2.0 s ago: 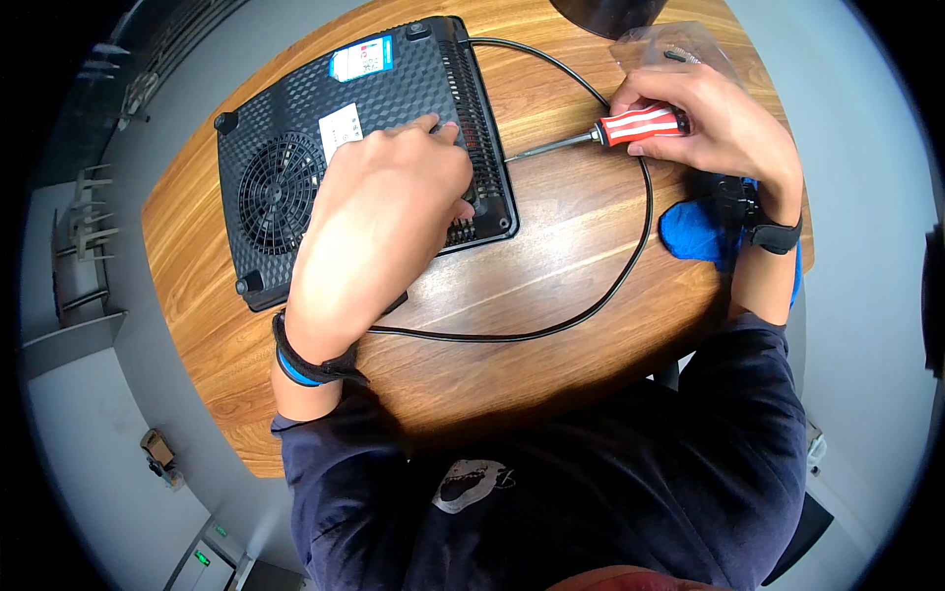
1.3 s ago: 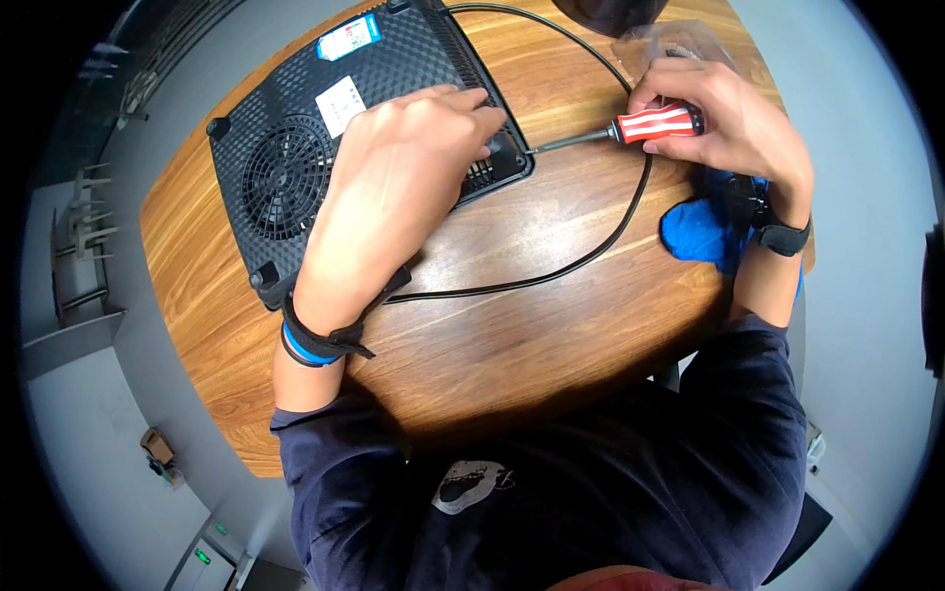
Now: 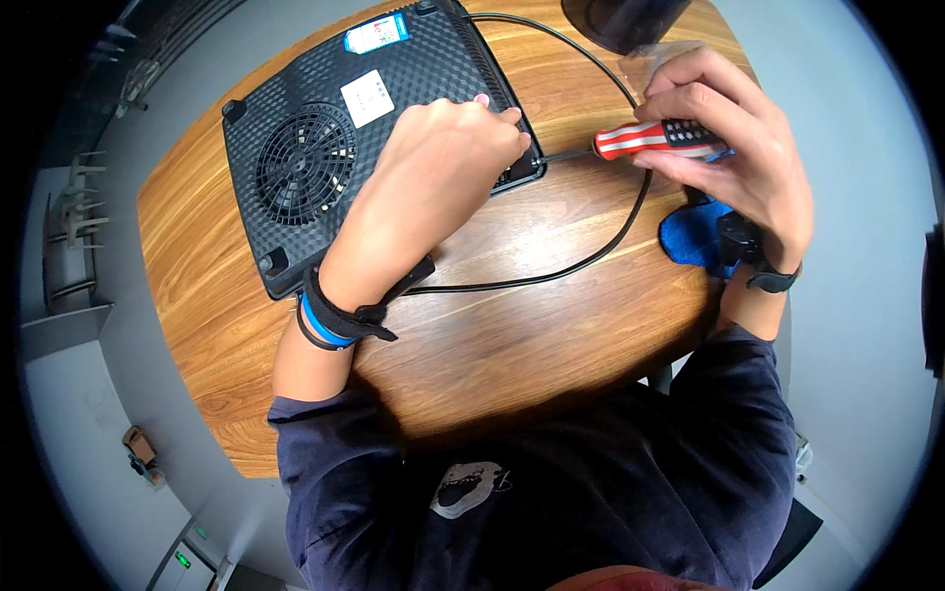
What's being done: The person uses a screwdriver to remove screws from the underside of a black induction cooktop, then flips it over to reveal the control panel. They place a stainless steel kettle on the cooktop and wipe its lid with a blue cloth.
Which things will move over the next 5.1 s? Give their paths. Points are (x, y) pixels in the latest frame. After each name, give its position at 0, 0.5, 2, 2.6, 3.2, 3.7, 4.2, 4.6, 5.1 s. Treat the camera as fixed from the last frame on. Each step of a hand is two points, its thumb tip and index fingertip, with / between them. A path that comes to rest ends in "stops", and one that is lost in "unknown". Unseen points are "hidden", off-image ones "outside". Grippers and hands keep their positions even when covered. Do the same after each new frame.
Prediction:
red and white striped screwdriver: (628, 142) (564, 122) (591, 110) (575, 108) (571, 121) (589, 113) (589, 116) (573, 114) (554, 115)
left hand: (490, 140)/(512, 136) (502, 141)/(520, 130) (515, 139)/(516, 128) (524, 143)/(500, 132) (523, 142)/(503, 127) stops
right hand: (651, 157)/(652, 112) (588, 149)/(553, 87) (619, 116)/(624, 46) (572, 113)/(596, 55) (590, 117)/(558, 70) (615, 113)/(594, 56) (600, 123)/(599, 63) (591, 114)/(580, 55) (566, 103)/(556, 71)

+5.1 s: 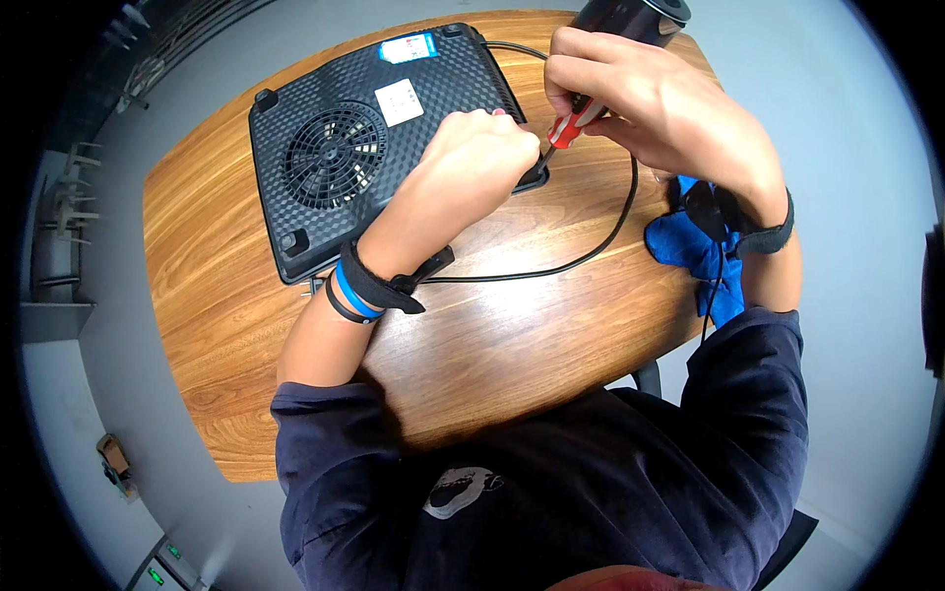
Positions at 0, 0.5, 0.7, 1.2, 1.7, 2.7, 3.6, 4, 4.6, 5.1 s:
red and white striped screwdriver: (570, 126) (585, 135) (589, 136) (585, 141) (586, 143) (588, 141) (601, 145) stops
left hand: (528, 152)/(520, 142) (525, 153)/(515, 143) (505, 165)/(515, 146) (500, 163)/(516, 154) (512, 163)/(522, 152) (520, 162)/(523, 151) stops
right hand: (579, 118)/(575, 91) (604, 129)/(596, 93) (606, 139)/(604, 101) (589, 148)/(600, 108) (631, 149)/(608, 115) (623, 148)/(611, 116) (621, 152)/(635, 106) (637, 148)/(631, 105) (614, 147)/(630, 96) (614, 134)/(648, 107)

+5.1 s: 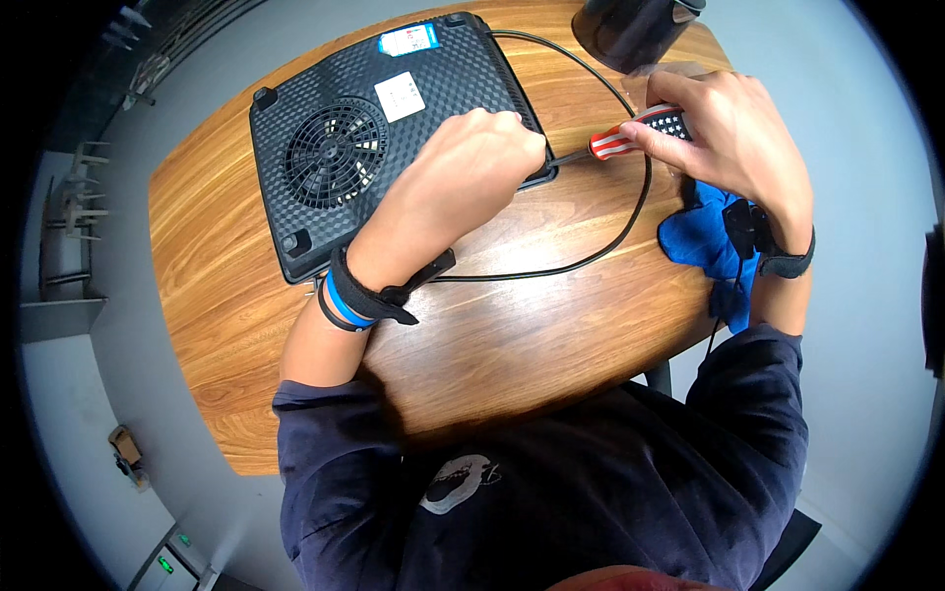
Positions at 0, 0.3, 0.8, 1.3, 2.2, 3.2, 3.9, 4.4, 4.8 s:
red and white striped screwdriver: (617, 140) (618, 141) (623, 115) (596, 114) (595, 117) (627, 88) (627, 75) (645, 89) (645, 89)
left hand: (534, 158)/(527, 150) (535, 158)/(530, 150) (535, 157)/(529, 149) (510, 163)/(525, 153) (502, 157)/(530, 147) (420, 205)/(453, 132) (406, 232)/(434, 151) (317, 231)/(317, 149) (385, 274)/(405, 195)
right hand: (627, 129)/(661, 101) (628, 127)/(664, 102) (641, 111)/(666, 92) (610, 137)/(628, 111) (597, 146)/(607, 111) (627, 112)/(649, 102) (616, 120)/(622, 96) (580, 230)/(576, 199) (588, 200)/(573, 163)

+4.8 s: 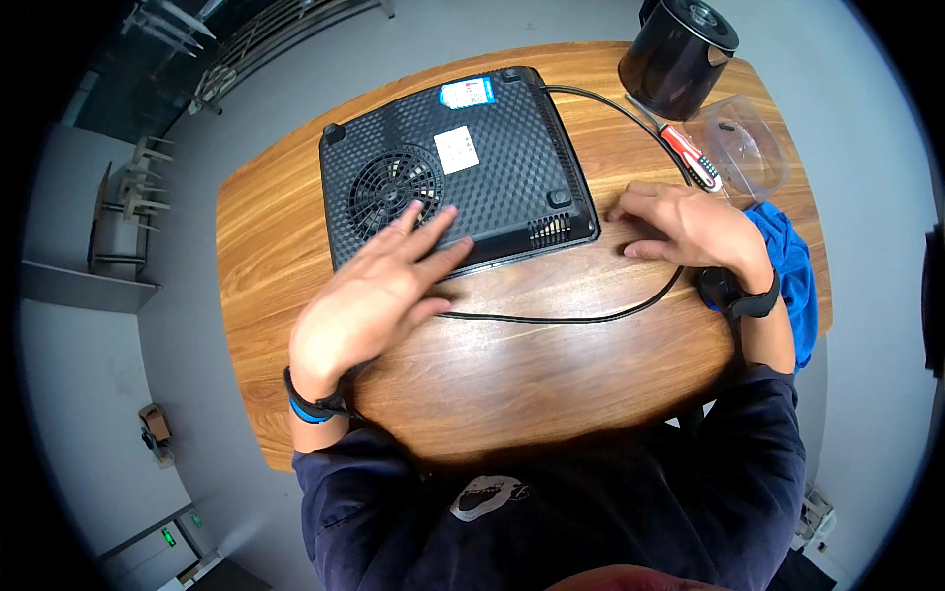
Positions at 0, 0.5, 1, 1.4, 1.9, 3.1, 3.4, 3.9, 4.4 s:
red and white striped screwdriver: (679, 143) (679, 143) (679, 143) (682, 140) (699, 160) (703, 179) stops
left hand: (439, 308)/(462, 238) (491, 330)/(517, 305) (493, 321)/(503, 313) (501, 290)/(513, 251) (497, 292)/(504, 259) (347, 189)/(326, 170) (349, 188)/(329, 179) (348, 190)/(331, 174) (334, 195)/(311, 167)
right hand: (631, 249)/(618, 213) (623, 256)/(599, 206) (683, 168)/(680, 138) (702, 161)/(702, 148) (717, 181)/(725, 168) (548, 152)/(552, 105) (531, 133)/(552, 106) (529, 134)/(548, 140) (531, 131)/(535, 132)

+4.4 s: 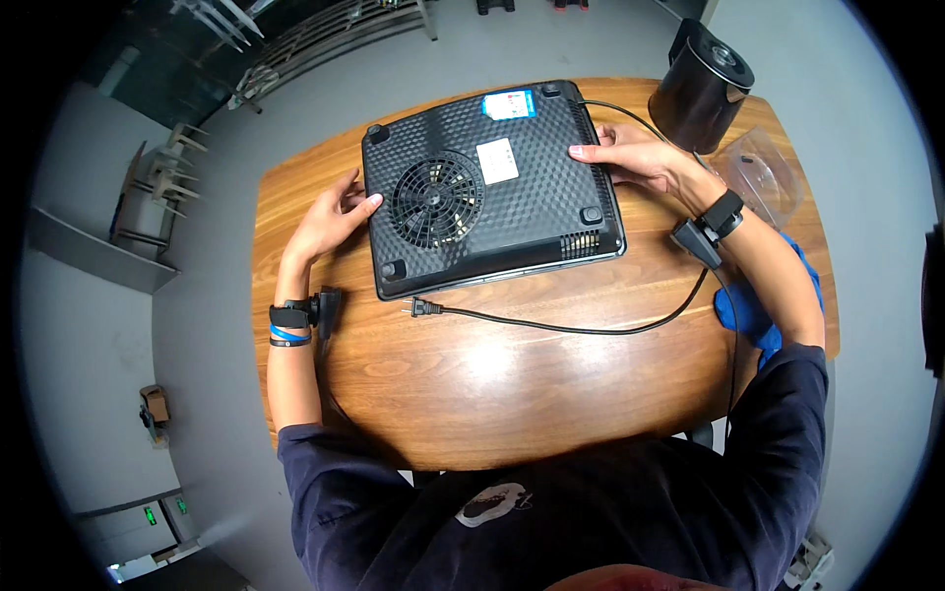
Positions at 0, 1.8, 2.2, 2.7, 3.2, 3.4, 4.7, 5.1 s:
black induction cooktop: (493, 185) (468, 143) (467, 133) (470, 128) (495, 188) (504, 203) (509, 243) (507, 244)
left hand: (379, 197)/(358, 169) (361, 189)/(320, 141) (361, 191)/(308, 139) (364, 200)/(305, 151) (372, 229)/(358, 196) (366, 230)/(363, 203) (366, 258)/(402, 230) (360, 264)/(366, 237)
right hand: (568, 153)/(571, 156) (584, 147)/(586, 93) (590, 149)/(598, 88) (596, 154)/(614, 82) (611, 184)/(623, 133) (615, 191)/(622, 143) (621, 225)/(595, 213) (623, 222)/(594, 213)

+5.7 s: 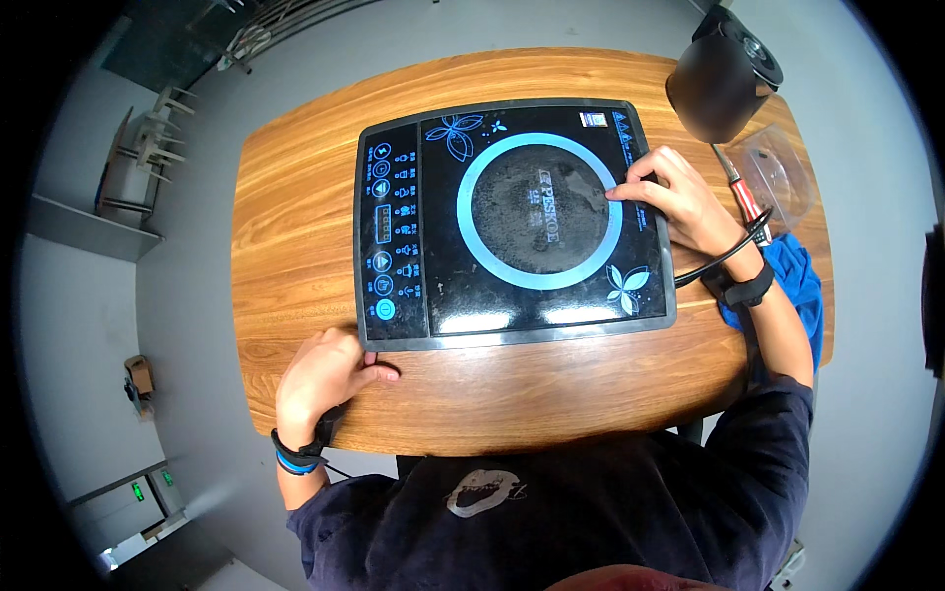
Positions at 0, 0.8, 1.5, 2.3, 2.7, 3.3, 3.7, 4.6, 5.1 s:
small metal screw: (366, 380) (366, 380) (373, 365) (326, 316) (416, 268) (653, 278) hidden hidden hidden
left hand: (392, 377)/(363, 361) (355, 346)/(354, 336) (372, 371)/(361, 357) (322, 323)/(312, 316) (390, 279)/(399, 259) (605, 297)/(585, 286) (588, 284)/(577, 271) (569, 300)/(570, 276) (585, 306)/(621, 254)
right hand: (638, 213)/(612, 195) (639, 214)/(615, 191) (639, 211)/(616, 186) (689, 233)/(673, 174) (739, 299)/(737, 283) (622, 284)/(623, 264) (663, 228)/(670, 218) (768, 163)/(764, 152) (766, 204)/(753, 184)

